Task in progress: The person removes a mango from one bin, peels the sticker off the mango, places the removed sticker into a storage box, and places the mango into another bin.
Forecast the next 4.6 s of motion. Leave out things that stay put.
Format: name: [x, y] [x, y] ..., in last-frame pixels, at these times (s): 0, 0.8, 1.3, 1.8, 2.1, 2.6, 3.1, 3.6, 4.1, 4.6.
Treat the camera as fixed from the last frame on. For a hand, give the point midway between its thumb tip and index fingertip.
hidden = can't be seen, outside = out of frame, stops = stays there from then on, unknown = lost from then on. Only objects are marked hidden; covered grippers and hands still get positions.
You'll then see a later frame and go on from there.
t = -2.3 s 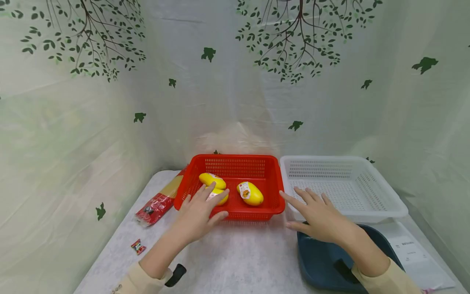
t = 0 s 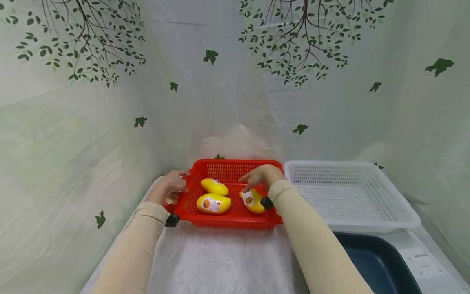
yellow mango: [253, 201] [253, 201] [252, 203] [255, 205] [256, 206] [253, 202] [251, 193] [252, 188] [256, 188] [260, 203]
white printed fruit sticker: [248, 198] [248, 198] [246, 197] [249, 199] [248, 201] [247, 197] [246, 189] [249, 184] [257, 184] [266, 203]
right hand: [234, 186] [237, 192] [239, 192] [242, 194] [241, 197] [243, 192] [242, 186] [243, 182] [248, 183] [256, 197]

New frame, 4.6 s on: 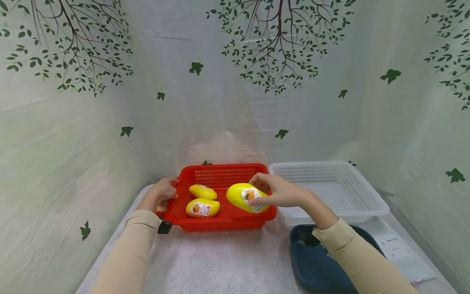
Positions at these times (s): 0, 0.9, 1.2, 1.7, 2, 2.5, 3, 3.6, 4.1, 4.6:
yellow mango: [248, 198] [248, 243] [245, 256] [243, 267] [243, 271] stops
white printed fruit sticker: [253, 198] [252, 247] [249, 259] [244, 269] [244, 271] [244, 273] [244, 270] stops
left hand: [171, 189] [170, 189] [170, 189] [170, 189] [170, 189] [171, 189] [170, 189] [173, 191] [178, 191] [201, 226]
right hand: [243, 196] [240, 238] [238, 249] [235, 256] [235, 260] [234, 260] [235, 259] [240, 257] [244, 260] [252, 266]

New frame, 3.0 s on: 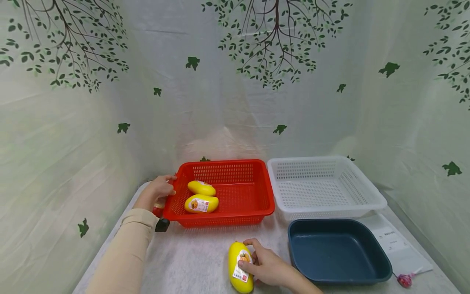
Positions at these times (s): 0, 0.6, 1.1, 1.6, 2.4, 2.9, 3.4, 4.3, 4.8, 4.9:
left hand: [168, 186] [171, 187] [175, 188] [199, 222] [224, 246] [229, 248] stops
right hand: [233, 255] [238, 252] [242, 255] [250, 262] [241, 255] [237, 254] [240, 256] [241, 259] stops

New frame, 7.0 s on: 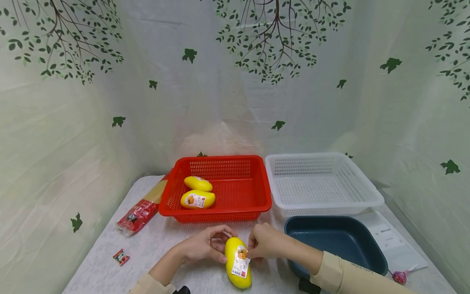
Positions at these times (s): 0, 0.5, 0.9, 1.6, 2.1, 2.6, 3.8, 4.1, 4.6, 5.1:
right hand: [242, 257] [239, 257] [236, 256] [238, 253] [234, 253] [233, 252] [235, 255] [236, 256] [239, 260] [242, 264]

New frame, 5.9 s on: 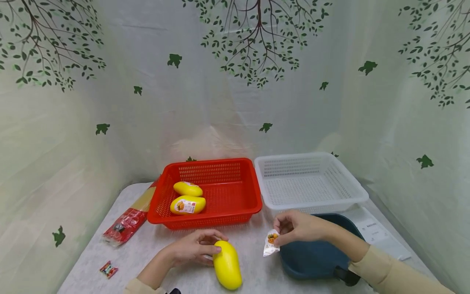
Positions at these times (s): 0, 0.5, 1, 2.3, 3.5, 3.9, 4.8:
yellow mango: [228, 265] [227, 265] [227, 264] [228, 265] [230, 259] [235, 255] [244, 191]
white printed fruit sticker: [272, 242] [297, 246] [298, 250] stops
left hand: [217, 244] [218, 247] [218, 247] [218, 247] [223, 245] [229, 238] [238, 175]
right hand: [271, 240] [295, 244] [296, 250] [295, 246] [321, 189] [341, 178] [352, 184]

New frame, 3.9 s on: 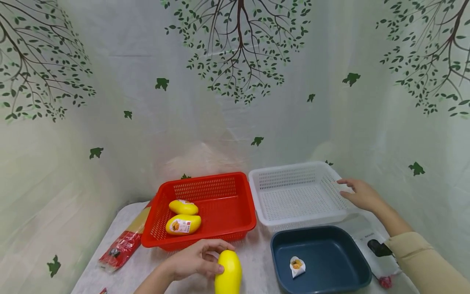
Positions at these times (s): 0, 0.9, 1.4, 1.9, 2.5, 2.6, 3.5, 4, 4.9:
yellow mango: [228, 274] [234, 208] [253, 184] [269, 181] [278, 189] [279, 192] [279, 206] stops
left hand: [222, 256] [228, 192] [244, 171] [261, 169] [270, 178] [271, 181] [270, 195] [269, 194] [268, 188]
right hand: [333, 188] [345, 193] stops

